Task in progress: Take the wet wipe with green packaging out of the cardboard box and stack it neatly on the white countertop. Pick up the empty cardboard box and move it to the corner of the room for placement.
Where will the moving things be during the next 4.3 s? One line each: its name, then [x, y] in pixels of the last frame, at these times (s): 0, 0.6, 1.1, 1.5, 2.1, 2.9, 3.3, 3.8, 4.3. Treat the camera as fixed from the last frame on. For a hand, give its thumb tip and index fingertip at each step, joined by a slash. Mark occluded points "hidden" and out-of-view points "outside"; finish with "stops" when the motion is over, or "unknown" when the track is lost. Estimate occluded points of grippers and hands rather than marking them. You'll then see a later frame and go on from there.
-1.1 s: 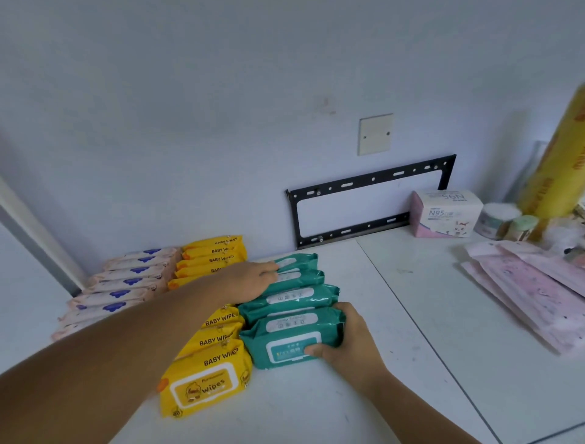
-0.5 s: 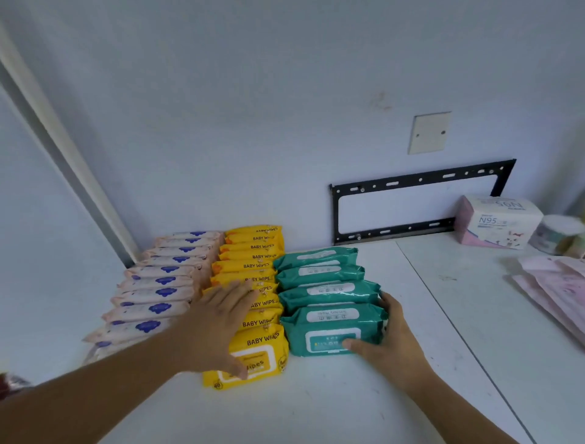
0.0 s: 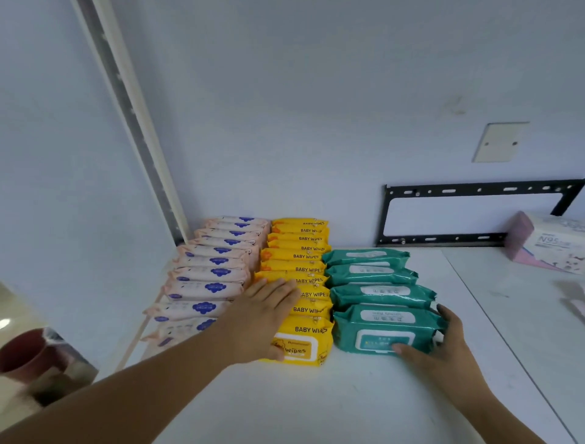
left hand: [289, 355]/[301, 286] [207, 351]/[192, 280] [218, 347]/[206, 283] [222, 348]/[207, 286] [235, 414]/[225, 353] outside outside outside outside
right hand: [393, 348]/[433, 305] [277, 367]/[286, 299] [289, 365]/[293, 300] [294, 352]/[297, 294] [411, 433]/[412, 368] outside outside outside outside

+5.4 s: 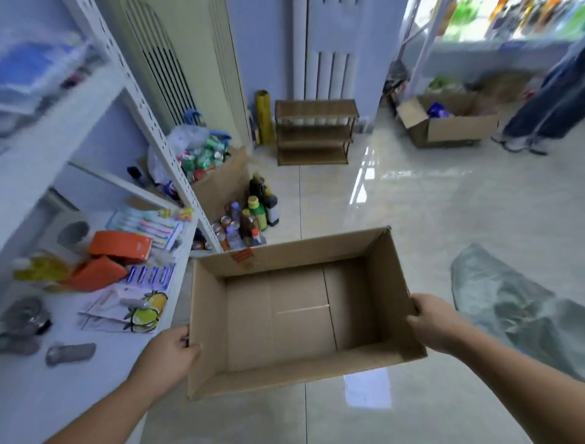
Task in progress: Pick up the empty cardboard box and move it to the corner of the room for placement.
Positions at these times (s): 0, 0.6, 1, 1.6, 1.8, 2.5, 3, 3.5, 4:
empty brown cardboard box: [302, 311] [348, 190] [320, 126] [338, 63] [345, 48] [332, 23] [332, 28] [330, 53] [322, 73]
left hand: [197, 350]/[206, 349] [177, 198]/[179, 213] [184, 119]/[175, 139] [248, 45]/[238, 51] [264, 33]/[256, 34] [272, 15]/[268, 24] [283, 22]/[282, 20] [290, 53]/[292, 54] [286, 73]/[286, 76]
right hand: [411, 318]/[406, 320] [538, 171]/[537, 184] [462, 101]/[454, 110] [436, 57]/[431, 63] [433, 42]/[428, 48] [395, 12]/[392, 17] [383, 25]/[381, 31] [375, 52]/[374, 56] [363, 75]/[361, 77]

